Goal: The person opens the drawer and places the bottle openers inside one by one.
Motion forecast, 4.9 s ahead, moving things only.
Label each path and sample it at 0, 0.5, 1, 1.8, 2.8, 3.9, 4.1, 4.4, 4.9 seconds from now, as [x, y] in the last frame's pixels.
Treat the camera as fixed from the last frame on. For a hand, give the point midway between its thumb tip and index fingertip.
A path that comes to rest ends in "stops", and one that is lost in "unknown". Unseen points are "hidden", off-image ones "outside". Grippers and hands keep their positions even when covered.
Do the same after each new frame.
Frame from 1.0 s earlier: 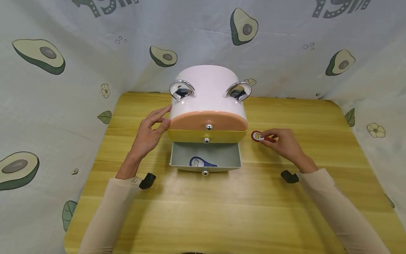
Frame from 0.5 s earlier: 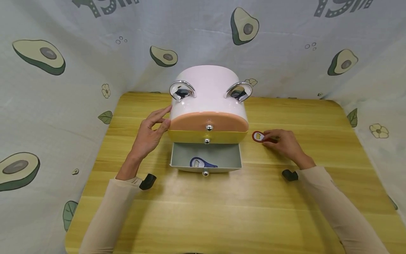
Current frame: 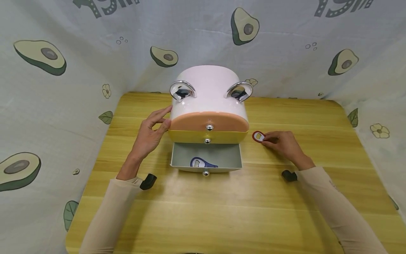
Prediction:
red bottle opener: [263, 138] [262, 139] [260, 143] [245, 152] [203, 151] stops
right hand: [272, 142] [272, 143] [271, 148] [257, 158] [233, 162] [211, 179] [211, 177] [211, 173] [211, 162]

